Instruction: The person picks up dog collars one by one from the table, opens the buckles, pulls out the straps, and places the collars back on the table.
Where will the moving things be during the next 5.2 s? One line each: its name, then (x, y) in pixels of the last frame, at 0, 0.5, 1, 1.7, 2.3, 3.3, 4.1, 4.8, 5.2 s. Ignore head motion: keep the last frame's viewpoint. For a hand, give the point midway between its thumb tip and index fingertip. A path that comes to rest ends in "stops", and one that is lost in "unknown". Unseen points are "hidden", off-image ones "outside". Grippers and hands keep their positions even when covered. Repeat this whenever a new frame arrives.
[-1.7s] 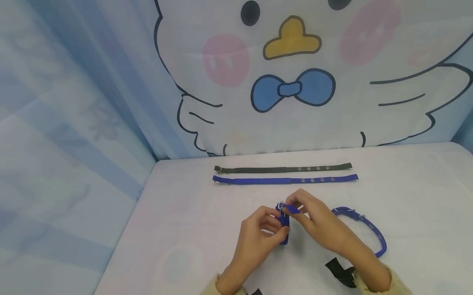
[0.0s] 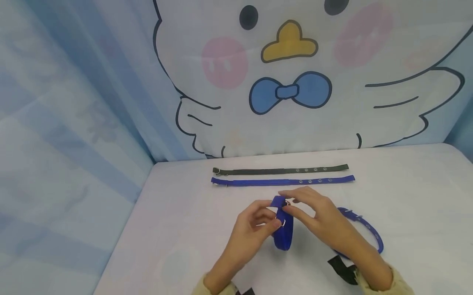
blue dog collar: (283, 239) (281, 245) (280, 237) (278, 232) (278, 227) (282, 220) (285, 239) (290, 251) (286, 255)
left hand: (280, 211) (270, 206) (268, 205) (262, 201) (255, 197) (248, 192) (250, 193) (256, 192) (254, 194)
right hand: (282, 200) (288, 199) (290, 198) (292, 198) (300, 197) (307, 195) (306, 183) (260, 201) (253, 208)

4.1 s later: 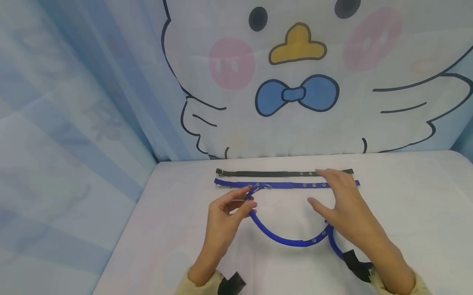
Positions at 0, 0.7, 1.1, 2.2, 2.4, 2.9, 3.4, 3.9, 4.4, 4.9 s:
blue dog collar: (290, 243) (296, 255) (291, 259) (298, 245) (295, 238) (285, 220) (282, 210) (277, 203) (276, 200) (278, 196)
left hand: (255, 195) (261, 194) (260, 196) (242, 190) (237, 188) (225, 185) (214, 183) (208, 185) stops
right hand: (312, 186) (265, 204) (258, 211) (267, 224) (272, 224) (290, 224) (311, 222) (330, 217) (342, 210) (347, 202)

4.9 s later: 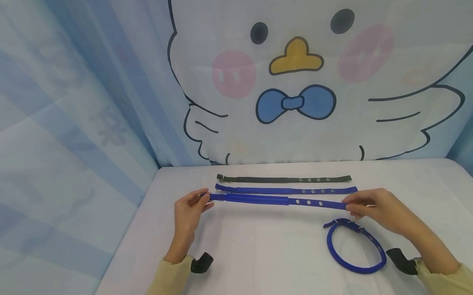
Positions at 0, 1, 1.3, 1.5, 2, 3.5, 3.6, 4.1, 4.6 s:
left hand: (210, 191) (221, 193) (222, 194) (223, 194) (224, 195) (220, 190) (224, 190) (249, 197) (279, 210)
right hand: (345, 207) (341, 200) (340, 199) (339, 200) (339, 200) (347, 196) (348, 195) (351, 203) (352, 215)

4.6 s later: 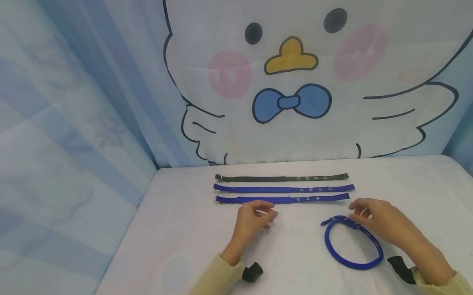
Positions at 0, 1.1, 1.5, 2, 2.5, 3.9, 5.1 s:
blue dog collar: (354, 265) (353, 265) (353, 265) (352, 265) (340, 258) (297, 256) (287, 260)
left hand: (277, 209) (328, 233) (328, 234) (326, 233) (315, 225) (281, 212) (275, 217)
right hand: (349, 212) (349, 222) (350, 222) (349, 221) (340, 213) (303, 213) (282, 213)

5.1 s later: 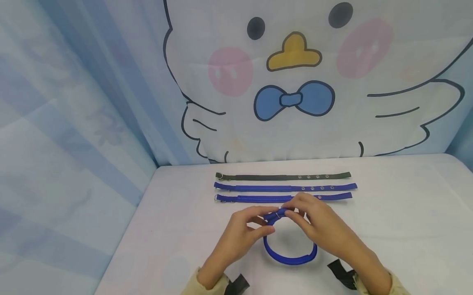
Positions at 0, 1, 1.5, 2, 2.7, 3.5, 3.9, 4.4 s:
blue dog collar: (290, 261) (294, 263) (294, 264) (295, 265) (282, 255) (284, 257) (277, 248) (274, 249)
right hand: (284, 213) (288, 202) (290, 201) (292, 199) (284, 202) (281, 206) (279, 207) (284, 207)

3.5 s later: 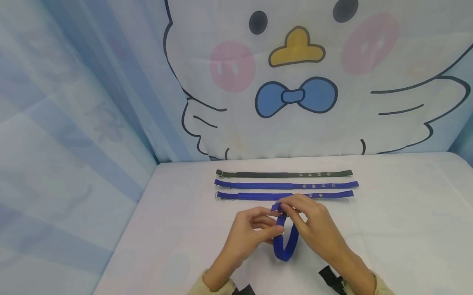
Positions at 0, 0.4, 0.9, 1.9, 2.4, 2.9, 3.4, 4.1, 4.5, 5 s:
blue dog collar: (285, 256) (277, 246) (275, 247) (278, 245) (281, 245) (282, 245) (280, 241) (286, 246) (288, 243) (293, 242)
left hand: (282, 219) (280, 217) (282, 217) (285, 216) (286, 218) (285, 219) (277, 212) (277, 214) (272, 210) (275, 213)
right hand: (282, 204) (280, 205) (285, 205) (288, 204) (285, 204) (285, 205) (284, 200) (292, 199) (301, 196) (308, 193)

